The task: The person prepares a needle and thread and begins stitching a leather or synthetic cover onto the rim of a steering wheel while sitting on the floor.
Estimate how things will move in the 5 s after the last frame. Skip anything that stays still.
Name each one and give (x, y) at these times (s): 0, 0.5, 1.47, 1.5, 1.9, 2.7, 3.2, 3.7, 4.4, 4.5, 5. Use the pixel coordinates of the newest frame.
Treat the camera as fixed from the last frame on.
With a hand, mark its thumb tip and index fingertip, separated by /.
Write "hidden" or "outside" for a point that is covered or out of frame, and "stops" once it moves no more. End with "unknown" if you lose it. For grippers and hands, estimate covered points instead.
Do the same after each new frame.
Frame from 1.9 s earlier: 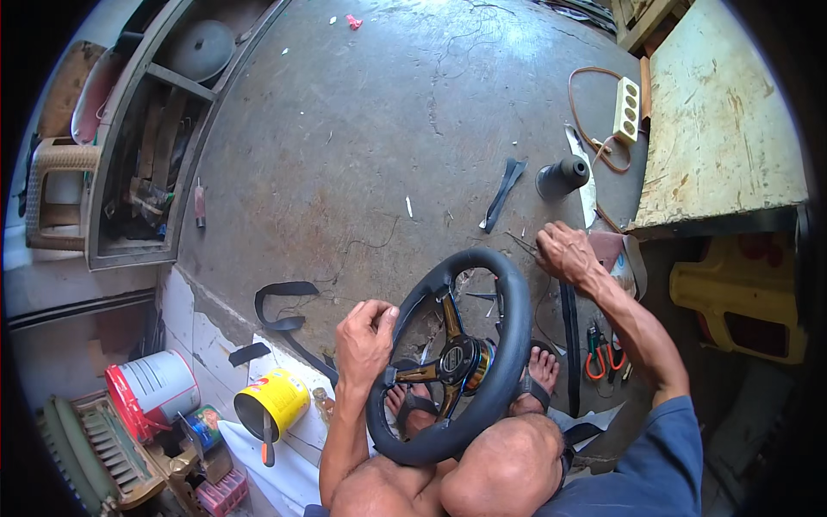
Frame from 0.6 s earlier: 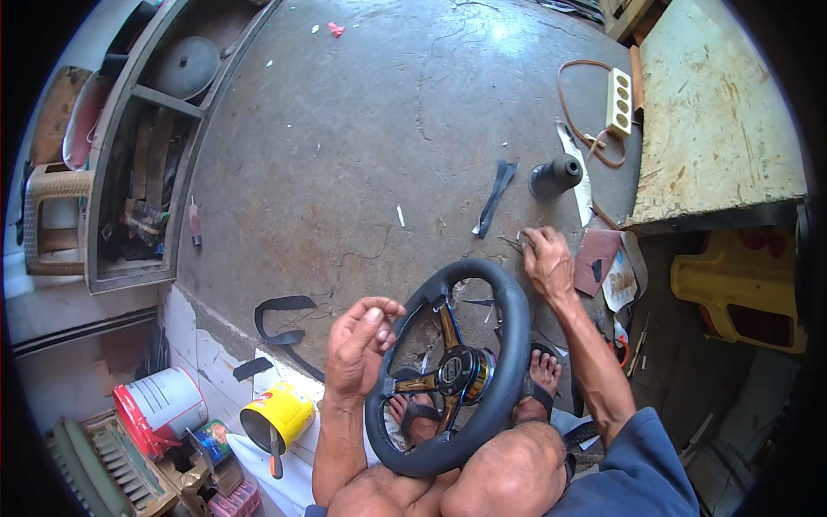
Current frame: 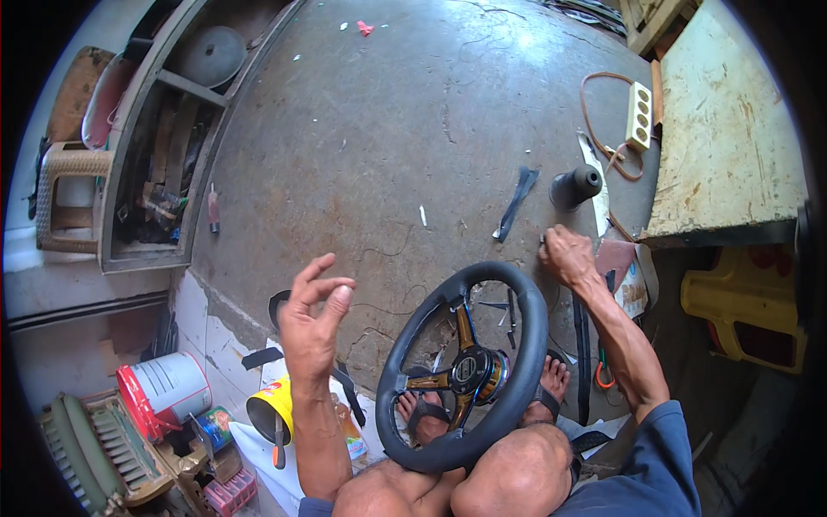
thin black thread: (537, 248) (534, 249) (461, 254) (455, 258) (388, 253) (376, 274) (416, 270) (382, 253) (436, 249) (439, 260) (464, 254)
left hand: (346, 287)/(348, 281) (305, 287)/(300, 266) (404, 284)/(402, 259) (413, 285)/(409, 255) (361, 268)/(382, 259) (304, 263)/(315, 252) (396, 279)/(394, 275) (195, 321)/(197, 321) (329, 292)/(326, 287) (314, 302)/(312, 298) (316, 302)/(312, 296)
right hand: (549, 246)/(554, 244) (566, 242)/(564, 234) (515, 217)/(513, 209) (498, 232)/(496, 220) (406, 273)/(405, 230) (423, 276)/(421, 260) (444, 259)/(444, 247) (666, 171)/(669, 167) (626, 195)/(623, 183) (656, 190)/(653, 179) (668, 189)/(668, 186)

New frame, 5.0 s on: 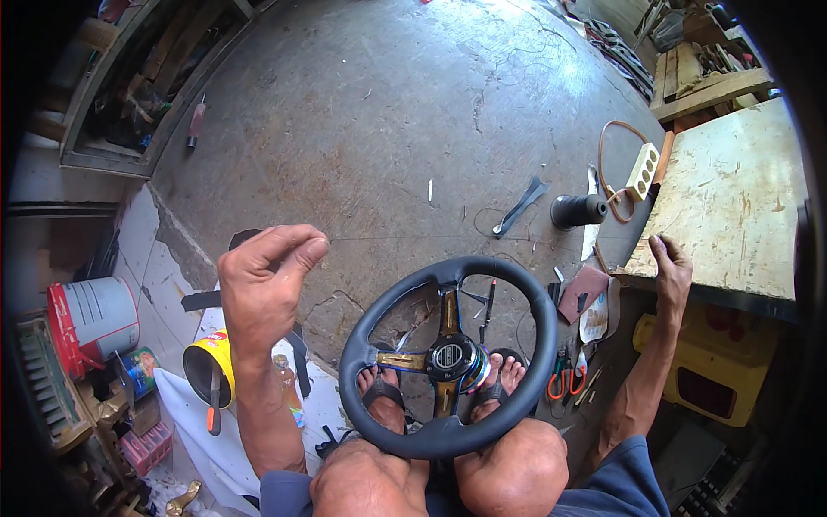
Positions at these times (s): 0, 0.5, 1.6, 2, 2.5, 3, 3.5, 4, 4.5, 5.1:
thin black thread: (478, 238) (488, 235) (530, 314) (487, 238) (491, 226) stops
sewing needle: hidden hidden hidden (460, 254) (480, 242) (477, 235) stops
left hand: (317, 247)/(313, 239) (465, 277)/(475, 267) (435, 250)/(449, 240) (451, 257)/(452, 248) (476, 259)/(478, 245) (474, 255)/(477, 241) stops
right hand: (656, 238)/(654, 236) (533, 285)/(537, 195) outside (504, 252)/(507, 242) (494, 242)/(499, 235) (491, 248)/(496, 241) (492, 247)/(496, 242) (491, 246)/(495, 240) stops

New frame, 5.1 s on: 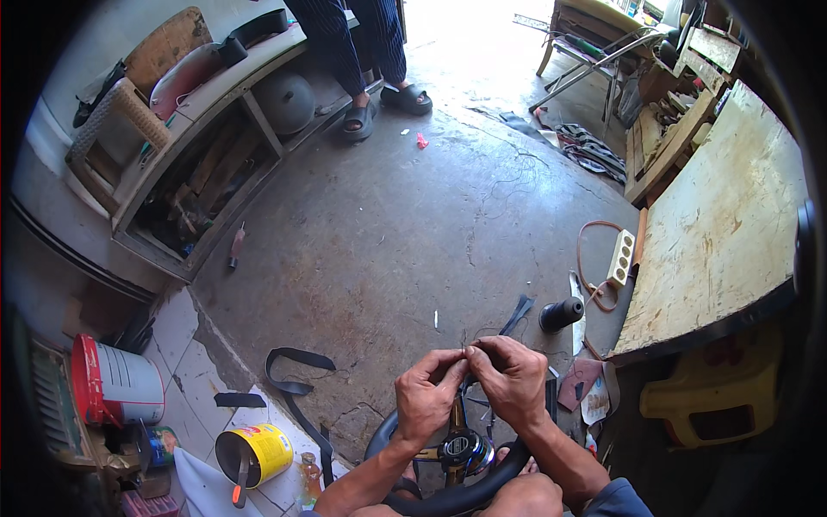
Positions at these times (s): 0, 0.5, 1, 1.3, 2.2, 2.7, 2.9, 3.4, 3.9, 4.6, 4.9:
right hand: (475, 349)/(476, 346) (474, 349)/(476, 347) (472, 351)/(476, 348) (472, 354)/(476, 349) (473, 351)/(475, 348) (473, 351)/(473, 347) (473, 351)/(474, 346) (470, 352)/(472, 346) (484, 348)/(480, 345) (495, 332)/(486, 334) (481, 341)/(471, 328)

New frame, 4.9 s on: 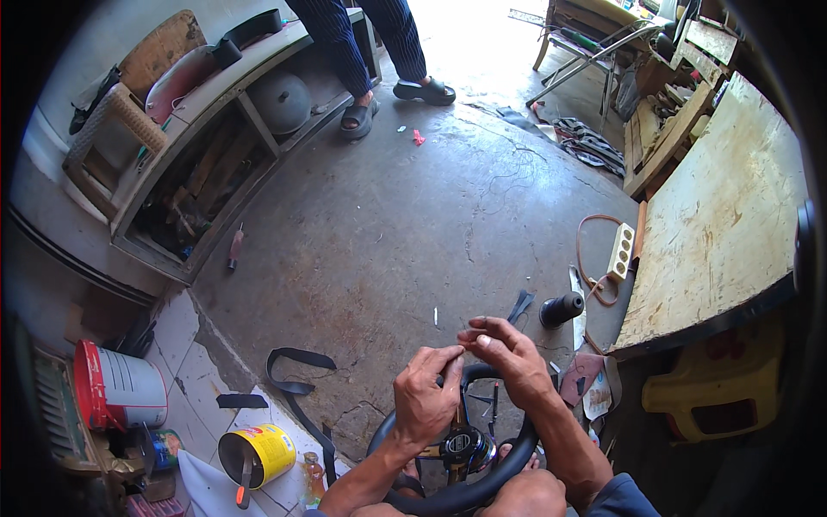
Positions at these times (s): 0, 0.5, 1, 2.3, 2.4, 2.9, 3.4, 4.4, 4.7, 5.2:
thin black thread: (468, 336) (477, 332) (508, 318) (463, 335) (464, 335) (464, 333) (464, 334) (502, 337) (480, 350) hidden
sewing needle: (463, 345) (438, 336) (443, 339) (453, 340) (454, 340) (455, 339) (455, 340) (465, 350) (468, 354) hidden
left hand: (458, 361)/(460, 348) (433, 350)/(434, 340) (437, 351)/(438, 346) (455, 353)/(453, 345) (456, 353)/(454, 345) (456, 353)/(456, 345) (457, 353)/(455, 345) (427, 369)/(436, 356) (450, 364)/(458, 348) (451, 361)/(448, 350)
right hand: (481, 338)/(472, 324) (473, 350)/(471, 352) outside (468, 343)/(470, 337) (468, 344)/(469, 339) (468, 343)/(471, 342) (467, 345)/(469, 343) (604, 285)/(600, 278) (501, 357)/(497, 328) (706, 368)/(700, 362)

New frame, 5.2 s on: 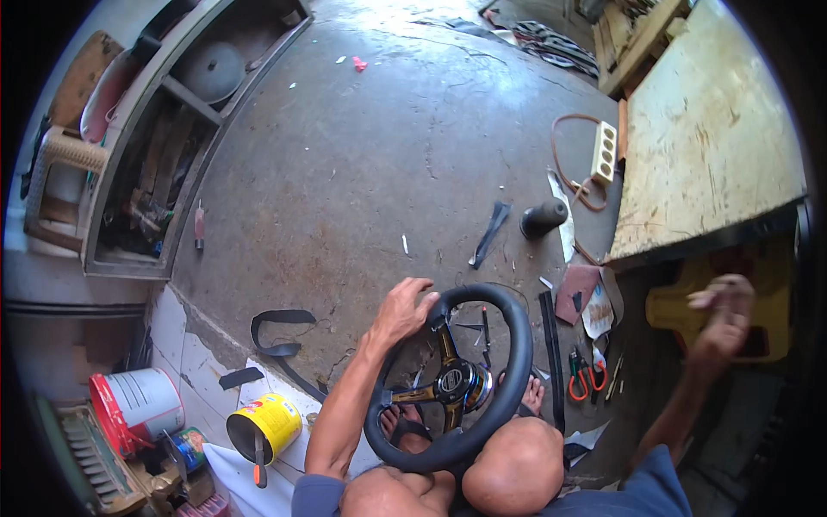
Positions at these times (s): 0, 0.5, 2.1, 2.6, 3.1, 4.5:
black steering wheel: (450, 379) (456, 369) (464, 358) (465, 352) (467, 351) (462, 359)
left hand: (432, 290)/(427, 278) (424, 282)/(413, 285) (375, 347)/(384, 348) (377, 340)/(383, 346) (378, 338)/(384, 340) (400, 371)/(397, 362)
right hand: (721, 290)/(713, 282) (545, 300)/(528, 302) (705, 274)/(700, 268) unknown

